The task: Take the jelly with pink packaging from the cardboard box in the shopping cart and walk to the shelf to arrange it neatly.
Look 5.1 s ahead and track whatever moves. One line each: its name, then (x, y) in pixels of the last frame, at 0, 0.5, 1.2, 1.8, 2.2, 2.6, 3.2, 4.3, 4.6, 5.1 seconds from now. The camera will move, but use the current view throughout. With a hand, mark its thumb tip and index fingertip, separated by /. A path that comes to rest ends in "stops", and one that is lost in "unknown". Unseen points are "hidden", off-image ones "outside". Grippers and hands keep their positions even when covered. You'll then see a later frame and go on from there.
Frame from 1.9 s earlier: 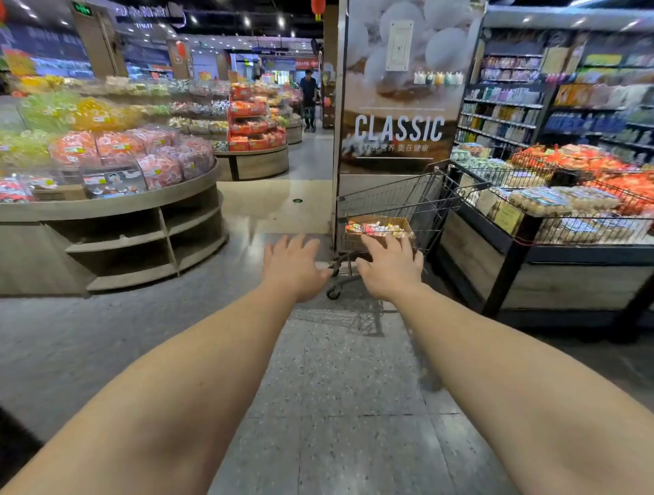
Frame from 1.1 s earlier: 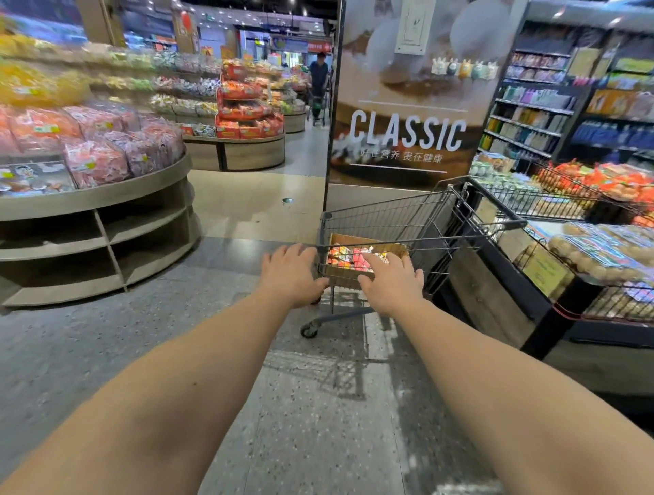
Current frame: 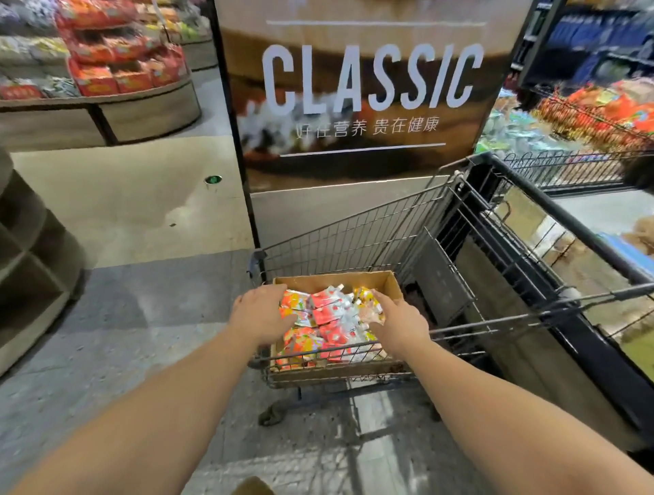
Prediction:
pink and white jelly pouch: hidden (326, 294) (326, 294) (326, 293) (326, 293) (314, 299) (207, 235) outside outside hidden
pink and white jelly pouch: hidden hidden (352, 331) (342, 348) (339, 345) (323, 315) (226, 238) outside outside hidden
left hand: (300, 314)/(286, 284) (309, 286)/(308, 282) (314, 295)/(314, 287) (320, 302)/(318, 298) (321, 306)/(319, 302) (301, 310)/(309, 306) (206, 251)/(215, 245) outside outside unknown
right hand: (368, 320)/(372, 290) (352, 313)/(368, 301) (333, 324)/(347, 324) (332, 344)/(342, 360) (326, 337)/(328, 348) (304, 313)/(314, 315) (213, 252)/(221, 241) outside outside unknown

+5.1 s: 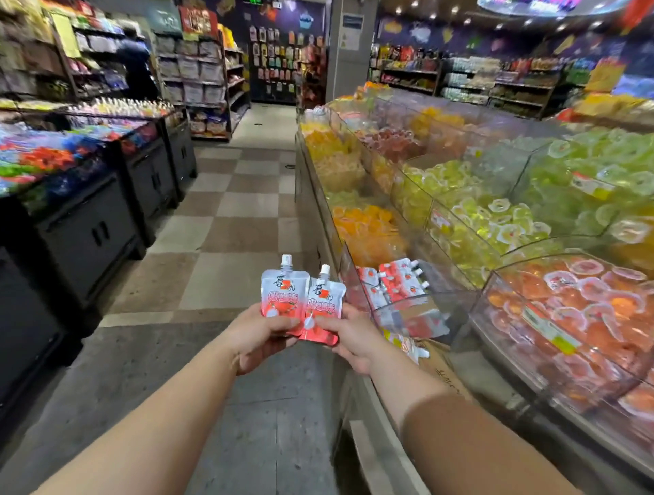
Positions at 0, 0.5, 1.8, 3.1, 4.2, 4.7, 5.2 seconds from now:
pink and white jelly pouch: (284, 298) (328, 230) (391, 248) (393, 242) (387, 234) (379, 233) hidden
pink and white jelly pouch: (323, 308) (355, 250) (415, 316) (416, 305) (416, 305) (416, 305) hidden
left hand: (300, 325)/(306, 312) (334, 253)/(339, 251) (385, 271)/(395, 269) (370, 277)/(372, 278) (377, 271)/(388, 262) (439, 325)/(467, 308) outside
right hand: (312, 321)/(313, 307) (346, 260)/(347, 255) (411, 317)/(419, 322) (397, 266)/(403, 268) (400, 263)/(412, 271) (446, 346)/(480, 357) outside

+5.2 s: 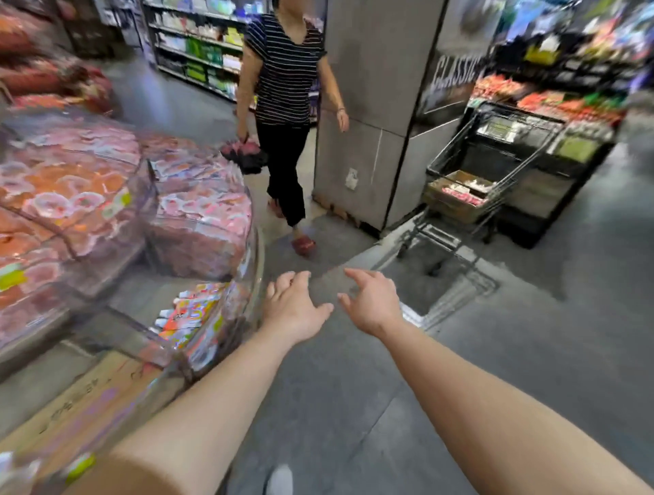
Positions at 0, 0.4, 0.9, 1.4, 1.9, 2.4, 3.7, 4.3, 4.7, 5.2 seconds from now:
pink and white jelly pouch: hidden hidden hidden hidden hidden (469, 151) (452, 190) (455, 157) (430, 141) (402, 176)
pink and white jelly pouch: hidden hidden hidden hidden hidden (474, 153) (463, 192) (467, 161) (430, 142) (367, 182)
left hand: (332, 300)/(305, 269) (371, 232)/(353, 212) (393, 200)/(374, 187) (428, 167)/(418, 158) (467, 147)/(463, 140) (465, 152)/(456, 152) (457, 191)/(450, 195) (460, 159)/(459, 162) (434, 145)/(432, 144) (397, 186)/(387, 184)
right hand: (338, 292)/(346, 267) (378, 226)/(384, 213) (393, 199)/(397, 190) (438, 167)/(442, 162) (476, 151)/(483, 148) (481, 155)/(485, 155) (458, 188)/(465, 196) (466, 154)/(464, 163) (433, 142)/(430, 141) (384, 186)/(376, 181)

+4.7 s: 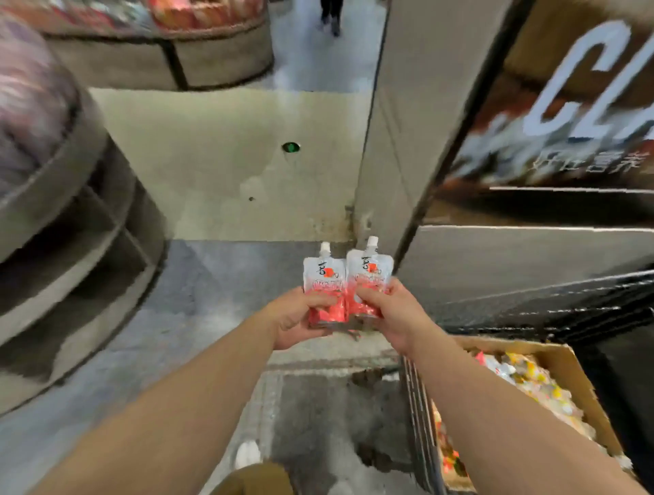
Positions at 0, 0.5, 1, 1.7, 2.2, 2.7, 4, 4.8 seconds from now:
pink and white jelly pouch: (325, 289) outside hidden hidden hidden outside outside outside
pink and white jelly pouch: (368, 283) outside outside hidden outside outside outside outside
left hand: (338, 306)/(343, 296) outside outside unknown
right hand: (354, 293)/(355, 284) outside outside unknown

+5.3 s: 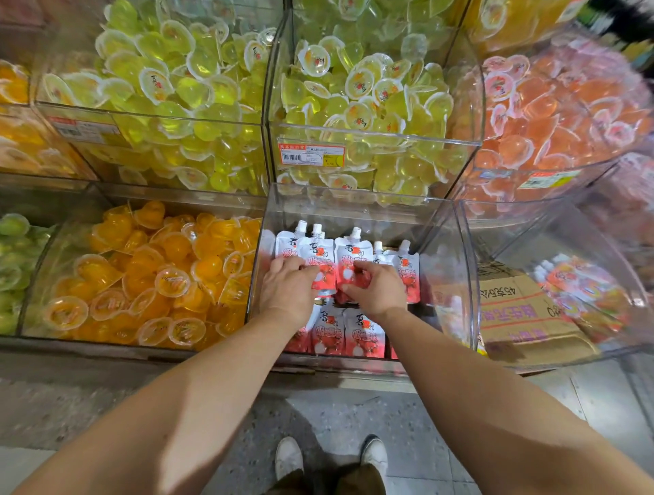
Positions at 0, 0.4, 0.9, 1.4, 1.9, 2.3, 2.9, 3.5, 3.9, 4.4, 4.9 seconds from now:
pink and white jelly pouch: (319, 263) (324, 266) (372, 298) hidden hidden hidden hidden hidden hidden hidden hidden
pink and white jelly pouch: (353, 265) (359, 271) (408, 300) hidden hidden hidden hidden hidden hidden hidden hidden
left hand: (315, 281)/(318, 260) (318, 280)/(315, 248) (524, 297)/(502, 257) outside outside outside outside outside outside outside outside
right hand: (342, 284)/(355, 261) (363, 291)/(377, 258) (596, 306)/(597, 270) outside outside outside outside outside outside outside outside

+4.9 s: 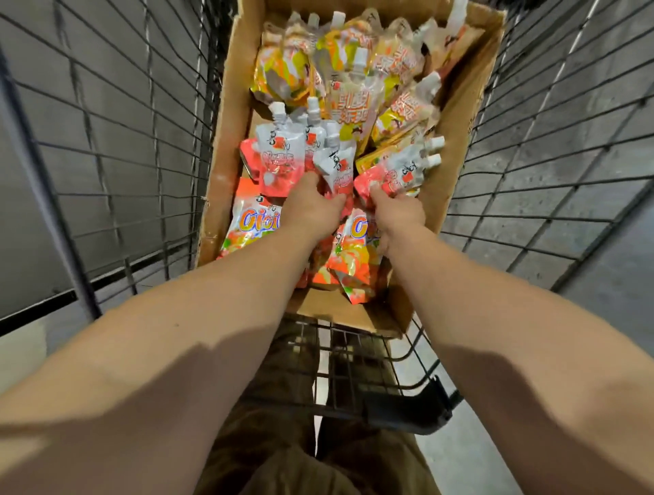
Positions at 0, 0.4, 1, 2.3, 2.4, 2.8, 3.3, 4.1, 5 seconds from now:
pink and white jelly pouch: (335, 171) (320, 169) (268, 297) outside outside outside outside outside outside
pink and white jelly pouch: (391, 176) (392, 171) (346, 274) outside outside outside outside outside outside
left hand: (346, 193)/(329, 183) (323, 190)/(310, 180) (233, 269)/(261, 269) outside outside outside outside outside outside
right hand: (370, 184)/(376, 194) (359, 183)/(368, 187) (334, 284)/(330, 281) outside outside outside outside outside outside

